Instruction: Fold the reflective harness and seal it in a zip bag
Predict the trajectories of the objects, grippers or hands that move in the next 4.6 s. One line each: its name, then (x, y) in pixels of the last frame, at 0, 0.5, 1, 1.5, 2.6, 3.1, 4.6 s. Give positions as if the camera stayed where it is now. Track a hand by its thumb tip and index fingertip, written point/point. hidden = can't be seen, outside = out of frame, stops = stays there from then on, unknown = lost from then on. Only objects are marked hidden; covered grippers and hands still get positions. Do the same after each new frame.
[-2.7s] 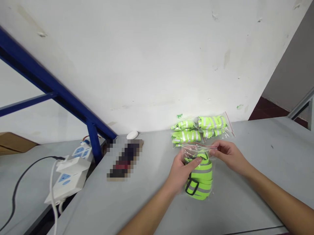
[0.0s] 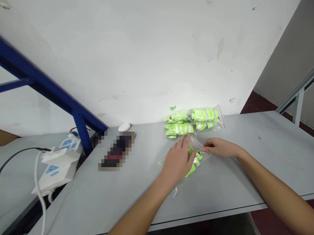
zip bag with neon reflective harness: (192, 163) (181, 170) (191, 165) (188, 150) (191, 152) (195, 150) (193, 150)
left hand: (194, 149)/(190, 135) (188, 140)/(189, 145) (188, 139)/(184, 144) (177, 143)/(175, 137) (201, 159)/(189, 149) (198, 156)/(197, 151) (195, 144)/(186, 137)
right hand: (201, 151)/(207, 153) (192, 148)/(196, 151) (199, 142)/(200, 141) (203, 138)/(205, 139) (205, 142)/(206, 143) (205, 143)/(205, 146) (207, 140)/(207, 142)

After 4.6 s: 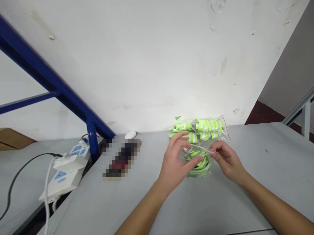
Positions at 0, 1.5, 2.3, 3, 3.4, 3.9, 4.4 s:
zip bag with neon reflective harness: (198, 162) (199, 169) (199, 169) (200, 168) (200, 169) stops
left hand: (201, 156)/(192, 149) (193, 154)/(193, 147) (193, 151)/(195, 150) (185, 152)/(186, 152) (187, 152)/(188, 153) (190, 153)/(195, 155) (198, 158)/(202, 156)
right hand: (212, 152)/(212, 154) (211, 150)/(211, 153) (210, 151)/(210, 150) (211, 147)/(212, 148) (210, 150)/(208, 149) (209, 150)/(210, 154) (206, 156)/(206, 157)

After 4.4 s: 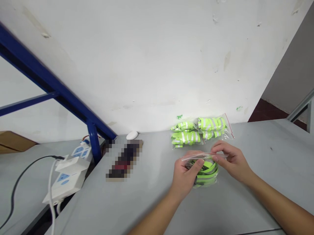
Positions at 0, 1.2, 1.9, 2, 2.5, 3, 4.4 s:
left hand: (203, 158)/(206, 156) (206, 161)/(207, 158) (205, 159)/(206, 158) (206, 160)/(206, 159) (206, 160)/(207, 162) (210, 166)/(204, 155) (206, 161)/(206, 163)
right hand: (212, 156)/(212, 156) (211, 159)/(211, 160) (210, 161)/(209, 155) (210, 160)/(208, 156) (209, 161)/(209, 160) (210, 162)/(208, 160) (210, 161)/(211, 164)

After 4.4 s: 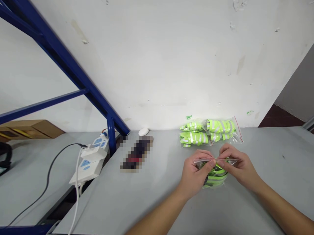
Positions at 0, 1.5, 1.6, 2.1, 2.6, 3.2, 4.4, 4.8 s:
zip bag with neon reflective harness: (214, 173) (215, 169) (215, 169) (214, 169) (217, 173) (209, 170) (159, 134) (166, 137)
left hand: (215, 161)/(215, 162) (206, 153)/(207, 156) (204, 153)/(206, 154) (201, 150)/(201, 153) (216, 160)/(217, 162) (195, 145)/(208, 150) (162, 142)/(174, 126) (177, 140)/(178, 129)
right hand: (219, 161)/(220, 164) (221, 155)/(222, 160) (222, 155)/(222, 159) (222, 155)/(223, 159) (218, 161)/(218, 162) (221, 153)/(216, 156) (207, 158)/(203, 158) (214, 151)/(210, 151)

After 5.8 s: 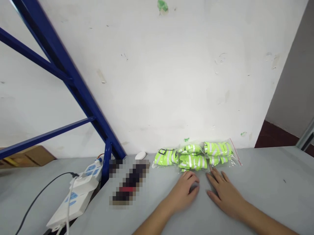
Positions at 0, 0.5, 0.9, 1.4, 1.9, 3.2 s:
zip bag with neon reflective harness: (218, 149) (218, 149) (218, 149) (220, 150) (223, 144) (208, 199)
left hand: (198, 189)/(201, 186) (201, 191)/(205, 180) (205, 192)/(206, 181) (198, 191)/(201, 189) (196, 186)/(198, 187) (203, 190)/(205, 186)
right hand: (208, 191)/(206, 174) (214, 194)/(208, 175) (216, 192)/(211, 178) (220, 167)/(220, 154) (230, 149)/(226, 146) (217, 185)/(221, 188)

